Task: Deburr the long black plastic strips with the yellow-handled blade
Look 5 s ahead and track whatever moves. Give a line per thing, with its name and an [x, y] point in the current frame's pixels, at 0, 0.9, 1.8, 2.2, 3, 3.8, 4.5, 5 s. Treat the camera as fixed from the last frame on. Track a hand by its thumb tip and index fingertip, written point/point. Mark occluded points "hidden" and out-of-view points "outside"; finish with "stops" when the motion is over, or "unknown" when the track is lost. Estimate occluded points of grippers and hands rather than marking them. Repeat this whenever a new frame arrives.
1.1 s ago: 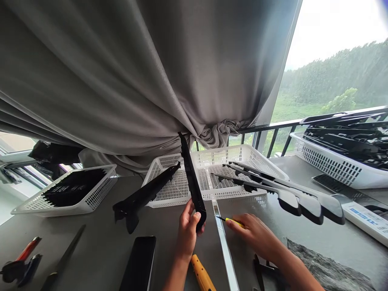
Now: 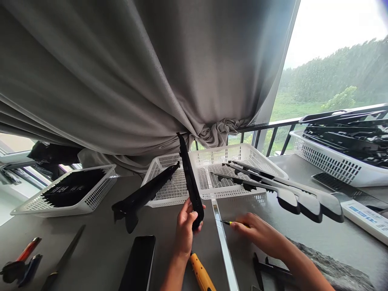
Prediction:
long black plastic strip: [191, 182] [200, 178] [212, 180] [216, 178] [215, 179] [204, 177] [204, 175] [202, 180]
yellow-handled utility knife: [235, 225] [225, 228] [229, 230] [233, 226] [231, 225] [232, 229] [232, 230] [233, 226]
left hand: [198, 210]/[197, 197] [210, 225]/[206, 199] [215, 230]/[217, 205] [217, 228]/[221, 208] [217, 228]/[219, 205] [202, 215]/[203, 198] [203, 215]/[203, 198] [199, 210]/[203, 200]
right hand: [228, 222]/[245, 235] [216, 223]/[234, 238] [217, 224]/[240, 237] [220, 221]/[241, 236] [219, 220]/[239, 238] [219, 225]/[244, 236] stops

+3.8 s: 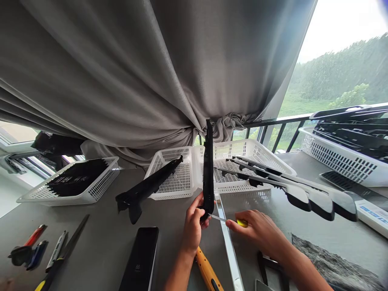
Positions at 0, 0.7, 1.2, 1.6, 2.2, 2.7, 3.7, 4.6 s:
long black plastic strip: [209, 171] [208, 169] [207, 174] [209, 176] [215, 176] [213, 178] [207, 176] [207, 175]
yellow-handled utility knife: [236, 223] [236, 225] [238, 221] [234, 224] [232, 228] [231, 234] stops
left hand: [206, 209]/[207, 192] [207, 209]/[207, 192] [203, 204]/[206, 194] [200, 199]/[212, 196] [197, 198]/[217, 197] [189, 196]/[217, 199] [186, 195]/[212, 197] [187, 196]/[212, 196]
right hand: [223, 219]/[248, 231] [223, 220]/[247, 230] [224, 219]/[248, 230] [222, 221]/[246, 234] [217, 222]/[241, 235] [214, 230]/[238, 241] stops

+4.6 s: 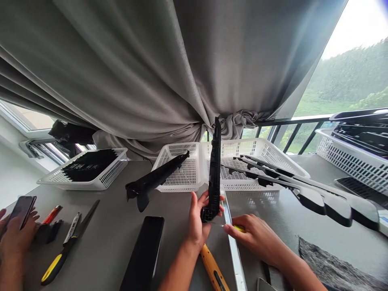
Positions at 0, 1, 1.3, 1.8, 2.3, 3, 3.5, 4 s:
long black plastic strip: [215, 171] [221, 172] [227, 167] [231, 163] [209, 167] [215, 169] [212, 168] [207, 169]
yellow-handled utility knife: [236, 229] [236, 223] [236, 224] [237, 224] [235, 217] [235, 216] [237, 219] [233, 223]
left hand: [194, 189]/[218, 191] [198, 192]/[221, 192] [200, 195]/[222, 192] [217, 200]/[226, 195] [211, 195]/[216, 191] [209, 195]/[219, 193] [206, 194]/[217, 192] [197, 189]/[212, 188]
right hand: [221, 223]/[244, 237] [225, 215]/[248, 231] [230, 215]/[246, 233] [230, 211]/[242, 229] [233, 220]/[236, 228] [229, 211]/[241, 229] [229, 215]/[237, 227] [225, 221]/[233, 230]

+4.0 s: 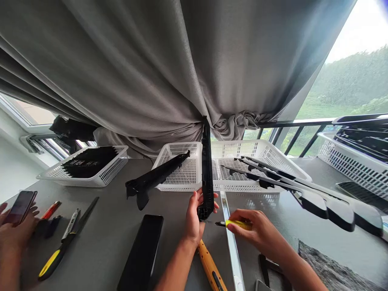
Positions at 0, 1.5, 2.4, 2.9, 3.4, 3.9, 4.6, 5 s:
yellow-handled utility knife: [233, 224] [236, 218] [239, 213] [237, 216] [239, 215] [241, 217] [244, 210] [244, 210]
left hand: [197, 189]/[212, 188] [202, 191]/[208, 189] [206, 191]/[212, 189] [208, 194]/[210, 189] [208, 196]/[210, 190] [208, 197]/[210, 190] [214, 198]/[217, 192] [214, 198]/[217, 192]
right hand: [225, 221]/[232, 230] [228, 215]/[236, 225] [230, 209]/[234, 221] [231, 215]/[238, 222] [232, 215]/[239, 222] [234, 214]/[243, 225] [237, 207]/[244, 220] [238, 205]/[245, 219]

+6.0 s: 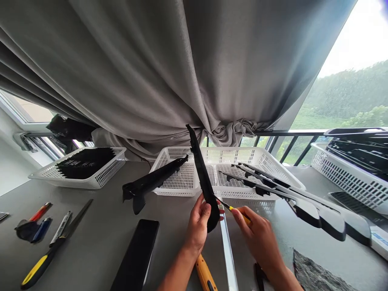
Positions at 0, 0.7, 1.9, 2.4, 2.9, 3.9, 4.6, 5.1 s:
long black plastic strip: [204, 178] [216, 185] [226, 190] [228, 191] [212, 187] [212, 211] [210, 218] [211, 217]
yellow-handled utility knife: [236, 212] [237, 217] [241, 213] [247, 210] [240, 221] [244, 213] [241, 216] [241, 215]
left hand: [212, 202]/[213, 193] [218, 212]/[215, 207] [224, 219]/[223, 217] [226, 219]/[225, 215] [207, 198]/[211, 203] [209, 203]/[212, 210] [207, 200]/[206, 212] [207, 201]/[205, 214]
right hand: [232, 210]/[232, 219] [231, 213]/[236, 225] [237, 212]/[240, 218] [241, 207]/[243, 215] [233, 217]/[242, 229] [238, 209]/[241, 220] [235, 210]/[242, 226] [235, 210]/[242, 224]

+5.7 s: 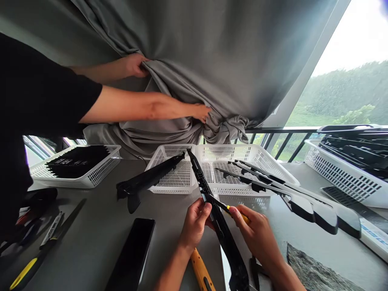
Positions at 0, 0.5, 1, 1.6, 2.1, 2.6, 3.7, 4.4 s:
long black plastic strip: [216, 214] [209, 219] [208, 220] [209, 221] [213, 220] [210, 219] [208, 229] outside
yellow-handled utility knife: [233, 211] [233, 211] [230, 214] [235, 214] [241, 209] [235, 217] [238, 214] outside
left hand: [213, 202]/[212, 209] [210, 204]/[214, 209] [211, 206]/[215, 198] [212, 210]/[216, 198] [218, 216]/[222, 204] [211, 207]/[214, 200] [215, 211]/[215, 211] outside
right hand: [229, 207]/[233, 223] [227, 209]/[231, 221] [223, 212]/[233, 227] [227, 208]/[235, 223] [235, 204]/[241, 217] [225, 211]/[238, 228] [228, 208]/[240, 224] outside

